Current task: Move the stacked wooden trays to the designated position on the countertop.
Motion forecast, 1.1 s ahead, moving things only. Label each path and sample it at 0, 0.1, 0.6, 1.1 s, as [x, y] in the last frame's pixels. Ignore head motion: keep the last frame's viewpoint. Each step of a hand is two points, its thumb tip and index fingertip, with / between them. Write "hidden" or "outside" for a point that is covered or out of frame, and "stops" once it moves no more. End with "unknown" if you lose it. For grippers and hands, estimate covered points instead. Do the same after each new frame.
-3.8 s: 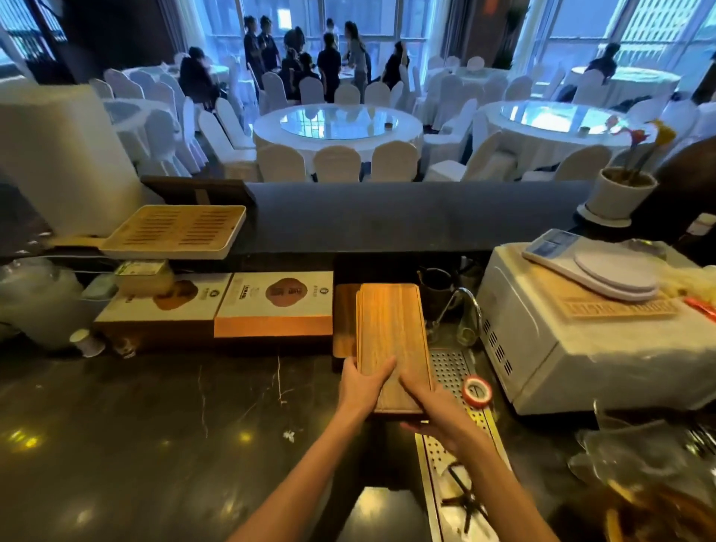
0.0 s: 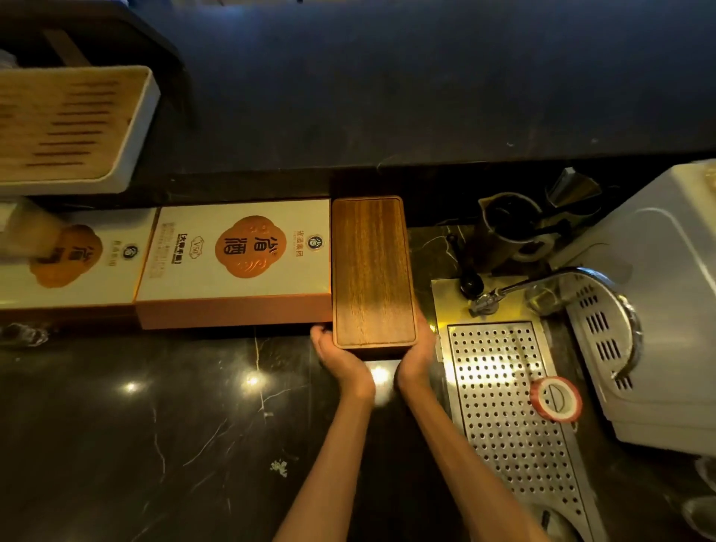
left hand: [323, 330]/[336, 324] [320, 333]/[323, 324] [365, 353]/[354, 318] [367, 357]/[355, 321]
right hand: [421, 312]/[404, 300] [419, 313]/[410, 295] [376, 359]/[400, 304] [381, 356]/[413, 300]

